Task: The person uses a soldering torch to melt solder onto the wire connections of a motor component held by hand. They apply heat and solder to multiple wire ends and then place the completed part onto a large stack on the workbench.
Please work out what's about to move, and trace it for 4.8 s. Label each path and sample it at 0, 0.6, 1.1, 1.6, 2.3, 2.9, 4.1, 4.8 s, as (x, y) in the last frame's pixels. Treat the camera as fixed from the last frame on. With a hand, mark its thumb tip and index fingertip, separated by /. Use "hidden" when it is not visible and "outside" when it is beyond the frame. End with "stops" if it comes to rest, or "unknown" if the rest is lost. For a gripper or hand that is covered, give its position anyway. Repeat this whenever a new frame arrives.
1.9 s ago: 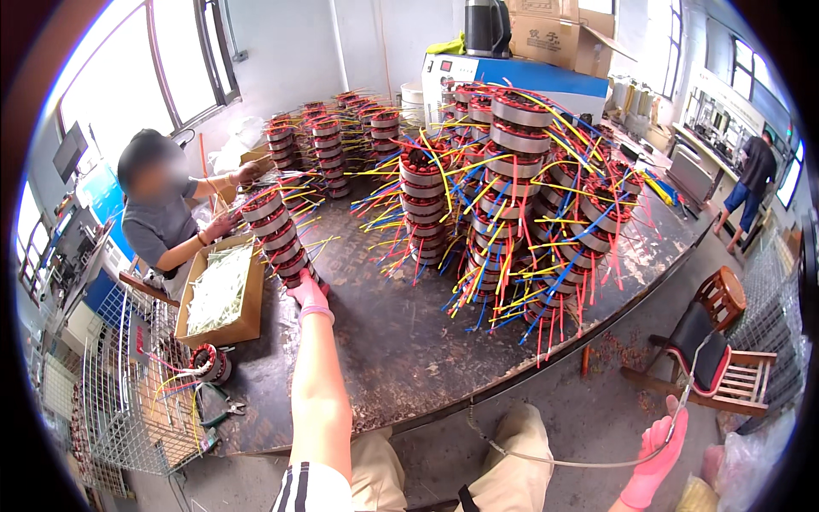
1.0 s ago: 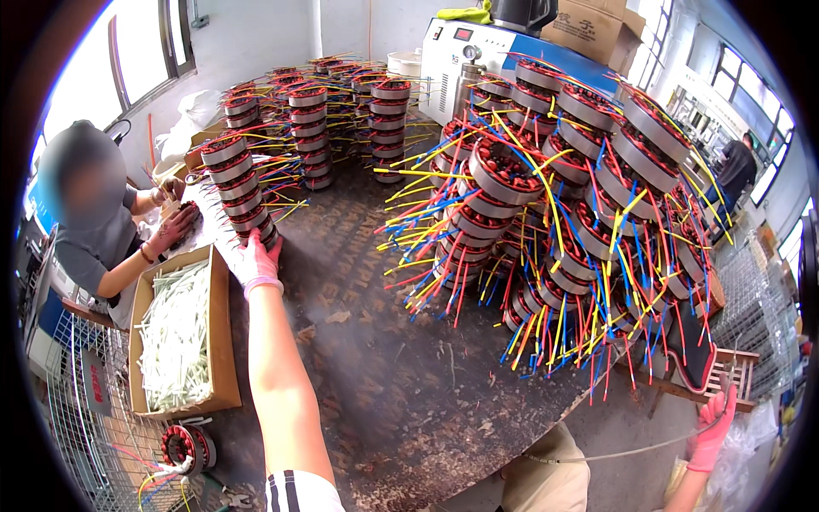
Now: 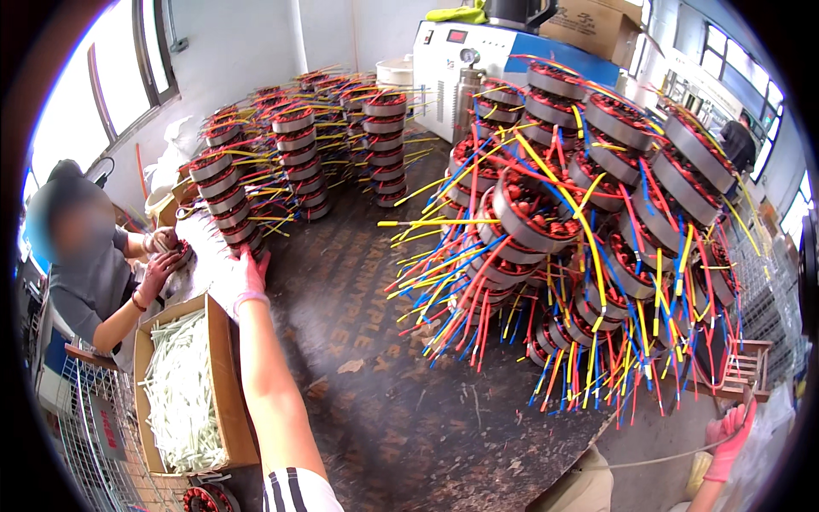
soldering torch with hose: (747, 399) (733, 413) (705, 449) (712, 464) (713, 451) (722, 448) outside outside
single motor stator with colored wires: (535, 212) (535, 212) (535, 212) (535, 212) (535, 212) (508, 200) outside outside
left hand: (244, 244)/(237, 243) (284, 317)/(281, 302) outside/(343, 489) (411, 505)/(381, 464) (443, 437)/(414, 405) (496, 232)/(492, 180) outside/(381, 496) outside/(392, 484)
right hand: (750, 404)/(749, 392) (733, 426)/(727, 408) (706, 459)/(692, 449) (712, 474)/(698, 465) (713, 463)/(700, 454) (723, 458)/(710, 449) outside outside

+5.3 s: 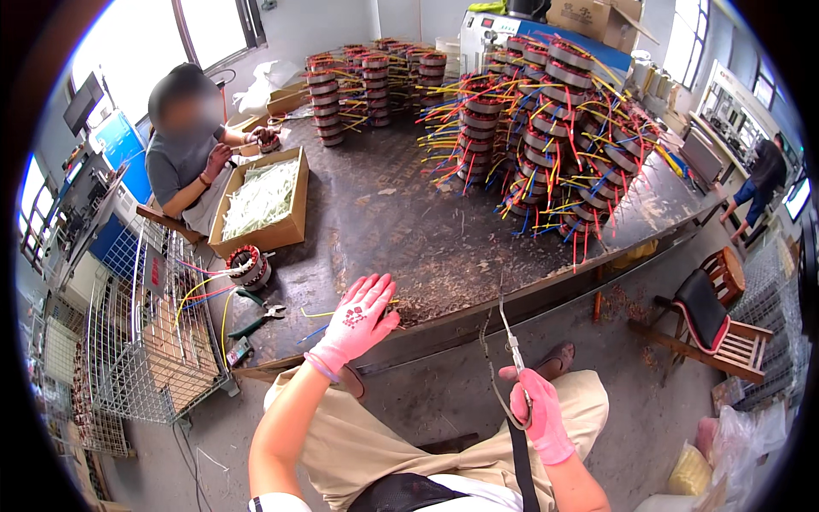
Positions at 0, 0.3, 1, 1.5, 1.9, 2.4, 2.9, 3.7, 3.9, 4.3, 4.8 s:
soldering torch with hose: (517, 355) (509, 350) (497, 348) (467, 344) (459, 354) (455, 374) (456, 377) (449, 384) stops
left hand: (395, 316)/(392, 285) (396, 319)/(396, 285) (401, 318)/(402, 283) (403, 319)/(392, 279) (381, 333)/(362, 279) (374, 335)/(362, 282) (385, 327)/(365, 279) (372, 336)/(361, 279) stops
right hand: (527, 371)/(503, 377) (519, 365)/(498, 374) (512, 361)/(490, 372) (481, 360)/(461, 369) (473, 374)/(454, 381) (465, 388)/(450, 398) (466, 392)/(450, 400) (459, 400)/(444, 406) stops

